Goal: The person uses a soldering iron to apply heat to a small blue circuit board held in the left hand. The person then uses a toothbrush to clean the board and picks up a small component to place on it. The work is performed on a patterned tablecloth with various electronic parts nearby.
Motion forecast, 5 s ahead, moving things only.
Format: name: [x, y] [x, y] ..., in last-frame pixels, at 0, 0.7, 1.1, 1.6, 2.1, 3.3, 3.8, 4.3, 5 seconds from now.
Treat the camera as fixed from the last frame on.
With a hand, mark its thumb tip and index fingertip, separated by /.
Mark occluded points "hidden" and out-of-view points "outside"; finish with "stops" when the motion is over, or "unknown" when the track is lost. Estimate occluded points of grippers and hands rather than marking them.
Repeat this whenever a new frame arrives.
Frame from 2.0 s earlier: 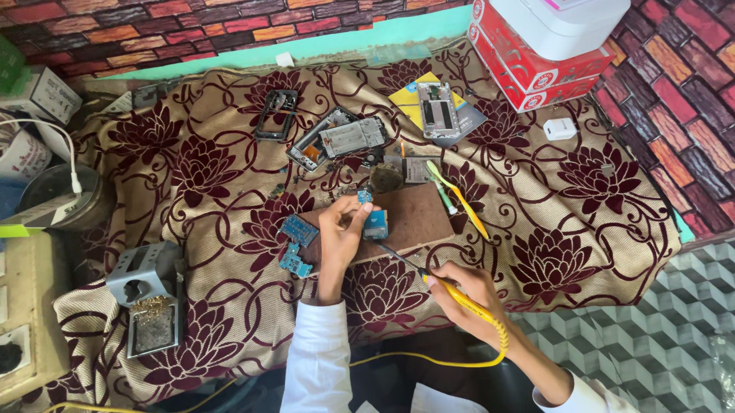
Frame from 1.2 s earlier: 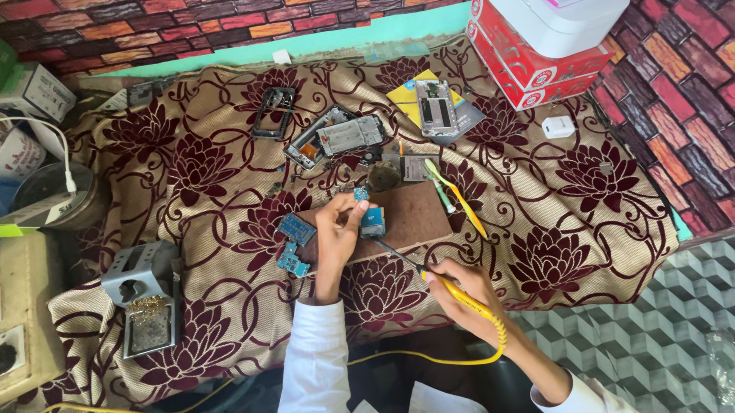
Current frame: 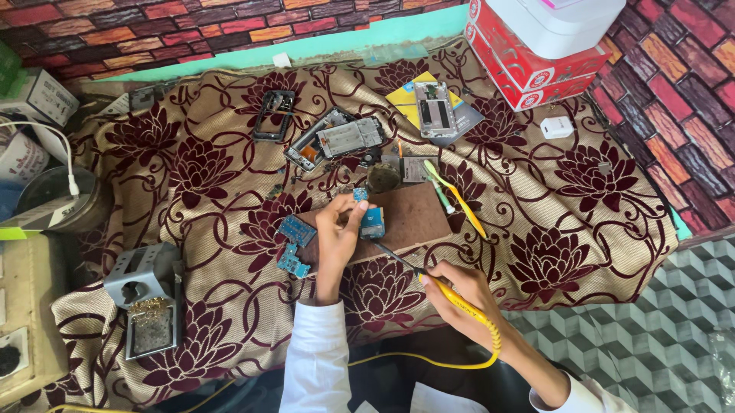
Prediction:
yellow soldering iron: [441, 288] [442, 287] [442, 287] [441, 288] [448, 285] [448, 287] [446, 287] [438, 290] [428, 296]
right hand: [424, 282]/[432, 285] [426, 279]/[432, 281] [427, 281]/[434, 282] [426, 283]/[432, 284] [434, 277]/[441, 281] [436, 279]/[442, 283] [433, 279]/[440, 283] [427, 286]/[434, 289] [421, 297]/[425, 295]

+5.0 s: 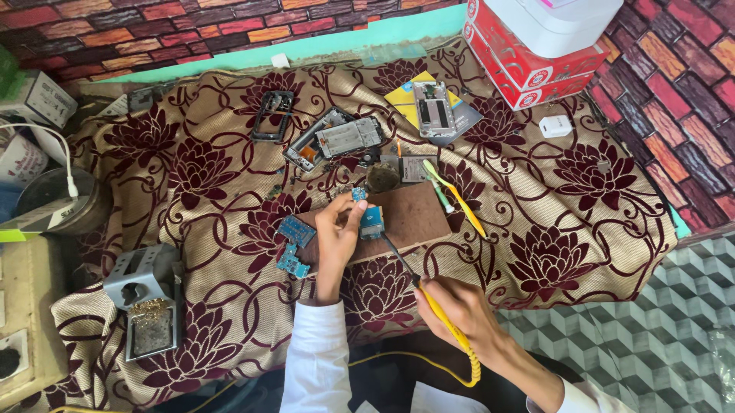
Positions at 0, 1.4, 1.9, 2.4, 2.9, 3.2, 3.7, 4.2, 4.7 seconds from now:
yellow soldering iron: [427, 296] [454, 283] [451, 200] [435, 196] [463, 251] [458, 277] [454, 280] [459, 277] [464, 279]
left hand: [364, 203]/[364, 193] [362, 201]/[361, 195] [360, 200]/[360, 198] [360, 200]/[358, 197] [360, 199]/[357, 195] [360, 200]/[357, 197] [361, 200]/[355, 195] [361, 200]/[356, 198] [355, 208]/[339, 204]
right hand: [421, 297]/[424, 295] [435, 278]/[437, 274] [437, 195]/[437, 200] [420, 188]/[426, 195] [448, 246]/[447, 250] [441, 270]/[442, 268] [436, 272]/[439, 272] [446, 272]/[449, 273] [452, 273]/[453, 273]

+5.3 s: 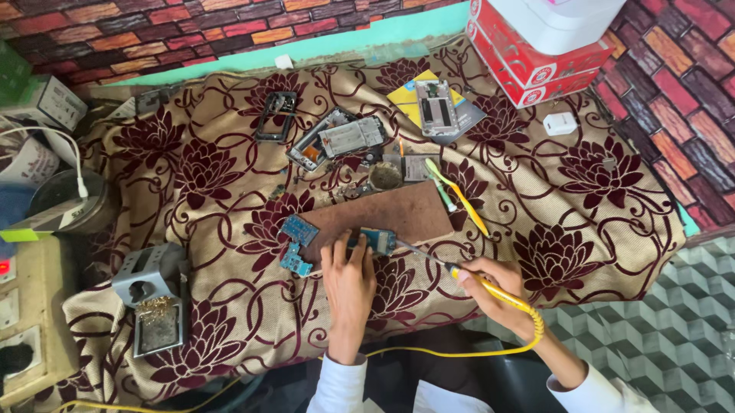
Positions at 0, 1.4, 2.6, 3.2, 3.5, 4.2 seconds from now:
yellow soldering iron: [475, 280] [477, 264] [477, 269] [463, 283] [438, 288] [410, 300]
left hand: [365, 248]/[362, 234] [367, 257]/[365, 238] [368, 255]/[365, 235] [379, 268]/[367, 242] [369, 278]/[363, 242] [375, 280]/[363, 244]
right hand: [463, 276]/[463, 275] [466, 264]/[466, 270] [466, 268]/[465, 274] [449, 276]/[450, 276] [427, 284]/[431, 281] [404, 303]/[406, 292]

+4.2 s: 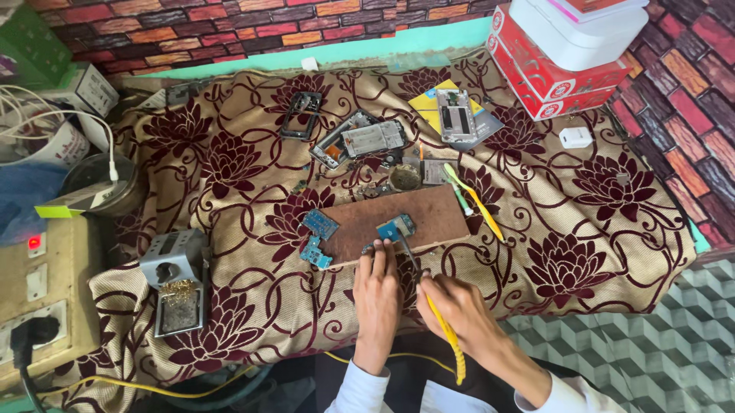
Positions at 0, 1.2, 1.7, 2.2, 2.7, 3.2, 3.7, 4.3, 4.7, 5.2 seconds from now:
yellow soldering iron: [428, 296] [436, 286] [435, 288] [439, 284] [429, 295] [451, 285] [429, 294] [448, 284] [447, 282] [458, 279]
right hand: [422, 299]/[425, 288] [429, 281]/[433, 281] [429, 284]/[430, 279] [430, 281]/[432, 276] [425, 289]/[426, 282] [441, 277]/[445, 270] [426, 291]/[427, 284] [438, 278]/[441, 271] [437, 275]/[439, 274] [448, 270]/[447, 279]

